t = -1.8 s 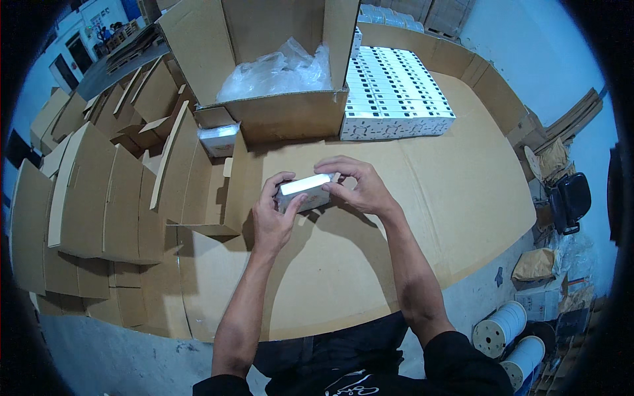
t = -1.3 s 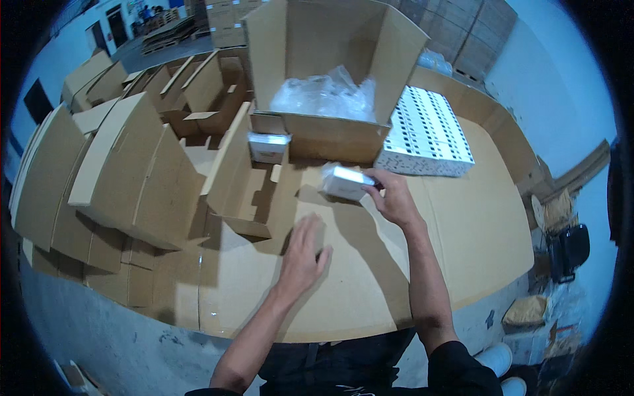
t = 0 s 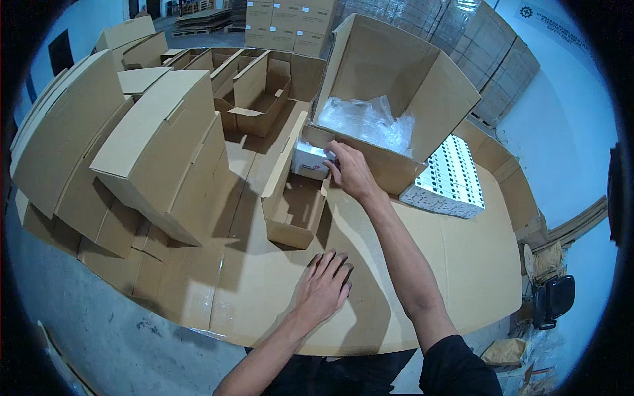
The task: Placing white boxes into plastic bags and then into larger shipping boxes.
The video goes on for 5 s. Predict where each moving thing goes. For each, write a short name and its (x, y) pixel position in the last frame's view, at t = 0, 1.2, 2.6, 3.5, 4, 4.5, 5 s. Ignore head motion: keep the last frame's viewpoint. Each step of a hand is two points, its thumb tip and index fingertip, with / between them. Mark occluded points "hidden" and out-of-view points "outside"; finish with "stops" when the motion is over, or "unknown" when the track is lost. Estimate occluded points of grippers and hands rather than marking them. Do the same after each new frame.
small white box: hidden (438, 122) (429, 190) (379, 212) (376, 213) (383, 213) (383, 213)
left hand: (348, 285)/(350, 267) (347, 248)/(350, 233) (356, 217)/(353, 206) (356, 221)/(354, 202) (358, 222)/(354, 202) (393, 121)/(390, 116) (344, 110)/(344, 101)
right hand: (327, 162)/(328, 151) (438, 157)/(437, 150) (435, 199)/(440, 189) (382, 223)/(402, 196) (379, 230)/(396, 198) (386, 238)/(396, 212) (387, 242)/(392, 219)

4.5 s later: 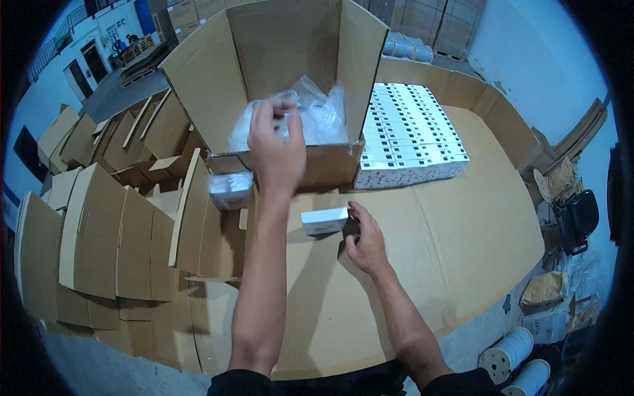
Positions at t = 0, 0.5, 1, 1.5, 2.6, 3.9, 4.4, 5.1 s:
clear plastic bag: hidden (286, 103) (280, 60) (333, 212) (309, 266) (327, 277) (330, 271) (336, 280)
left hand: (290, 111)/(286, 106) (271, 107)/(268, 98) (267, 56)/(262, 48) (310, 198)/(304, 189) (293, 252)/(298, 254) (299, 255)/(309, 254) (330, 289)/(316, 255) (320, 267)/(321, 270)
right hand: (351, 235)/(352, 204) (353, 241)/(351, 213) (354, 236)/(352, 212) (373, 221)/(361, 219) (328, 265)/(333, 266) (333, 270)/(336, 262) (337, 251)/(336, 253) (341, 264)/(335, 262)

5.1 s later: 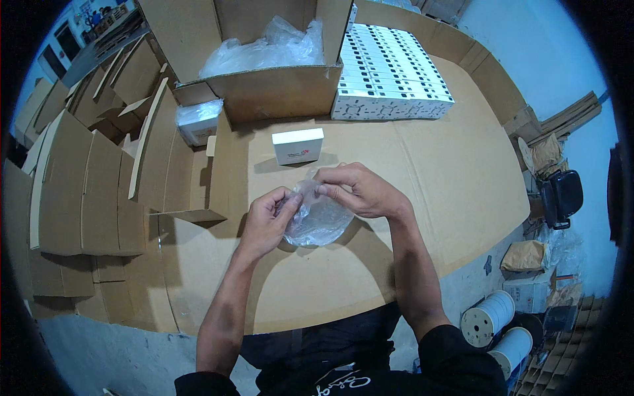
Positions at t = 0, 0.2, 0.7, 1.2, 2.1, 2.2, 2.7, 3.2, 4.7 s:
small white box: (298, 147) (298, 147) (298, 147) (298, 147) (298, 147) (298, 147) (298, 147) (297, 145) (294, 179)
clear plastic bag: (317, 213) (311, 200) (292, 185) (280, 182) (300, 193) (299, 195) (299, 194) (291, 185) (292, 186)
left hand: (299, 199)/(300, 204) (286, 188)/(289, 201) (252, 182)/(263, 194) (244, 182)/(253, 190) (309, 218)/(293, 183) (309, 217)/(293, 181) (306, 219)/(287, 181) (297, 214)/(277, 179) (286, 180)/(280, 170)
right hand: (322, 192)/(315, 191) (321, 180)/(318, 182) (331, 178)/(347, 168) (319, 209)/(318, 217) (316, 176)/(313, 149) (309, 183)/(303, 163) (304, 201)/(279, 170) (321, 148)/(310, 122) (312, 149)/(308, 146)

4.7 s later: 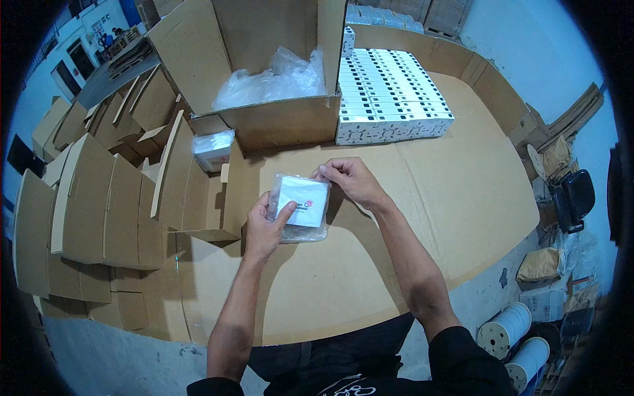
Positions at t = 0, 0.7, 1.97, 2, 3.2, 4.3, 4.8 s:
small white box: (302, 202) (300, 192) (303, 193) (302, 193) (305, 190) (212, 147) (215, 164)
clear plastic bag: (300, 209) (299, 190) (300, 189) (300, 189) (303, 189) (207, 147) (213, 163)
left hand: (294, 203)/(289, 194) (275, 178)/(277, 175) (283, 178)/(278, 187) (282, 178)/(277, 187) (307, 190)/(297, 176) (302, 273)/(285, 245) (301, 273)/(284, 245)
right hand: (318, 174)/(314, 171) (322, 163)/(312, 166) (317, 173)/(316, 166) (318, 170)/(315, 163) (320, 186)/(313, 172) (240, 138)/(234, 127) (232, 152)/(229, 145)

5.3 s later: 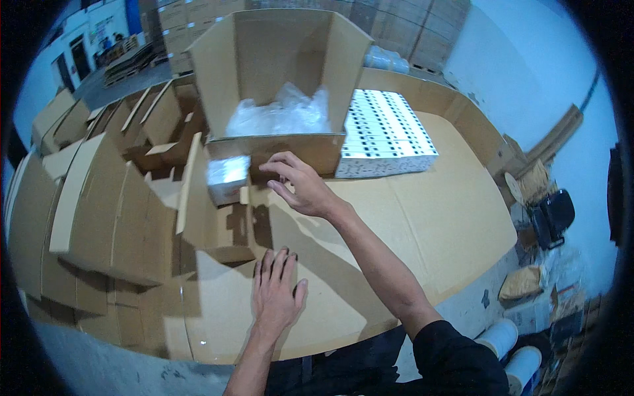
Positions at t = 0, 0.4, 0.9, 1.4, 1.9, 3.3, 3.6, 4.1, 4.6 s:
small white box: hidden (352, 85) (340, 84) (340, 89) (379, 133) (314, 207) stops
left hand: (303, 283)/(293, 257) (302, 249)/(296, 225) (298, 231)/(296, 213) (295, 230)/(294, 213) (300, 214)/(289, 196) unknown
right hand: (275, 183)/(269, 164) (365, 121)/(363, 110) (342, 95)/(351, 75) (346, 94)/(350, 82) (384, 143)/(393, 132) (328, 218)/(331, 194) (328, 219)/(332, 193) (346, 223)/(348, 203) (343, 226)/(344, 208)

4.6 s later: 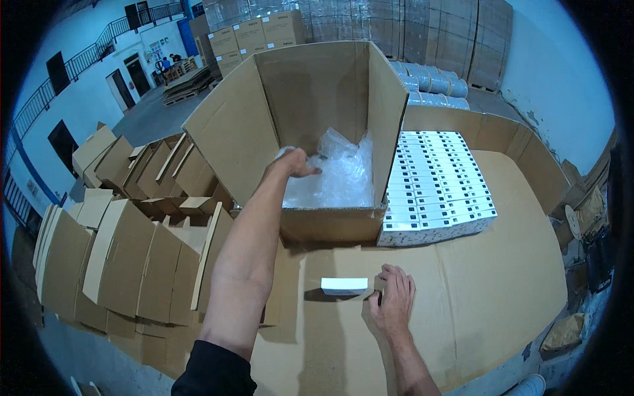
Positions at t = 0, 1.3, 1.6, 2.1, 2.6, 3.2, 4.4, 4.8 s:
clear plastic bag: (291, 155) (335, 327) (337, 327) (327, 327) (335, 329) (345, 330) stops
left hand: (315, 172)/(306, 161) (328, 319)/(329, 304) (327, 309)/(330, 306) (310, 300)/(314, 298) (312, 302)/(316, 307) (309, 308)/(310, 305) (342, 334)/(333, 316) (344, 335)/(335, 314)
right hand: (379, 296)/(383, 277) (361, 312)/(356, 300) (349, 313)/(351, 305) (369, 303)/(372, 304) (355, 304)/(348, 303) (371, 300)/(366, 305) (389, 296)/(386, 295) (362, 317)/(364, 310)

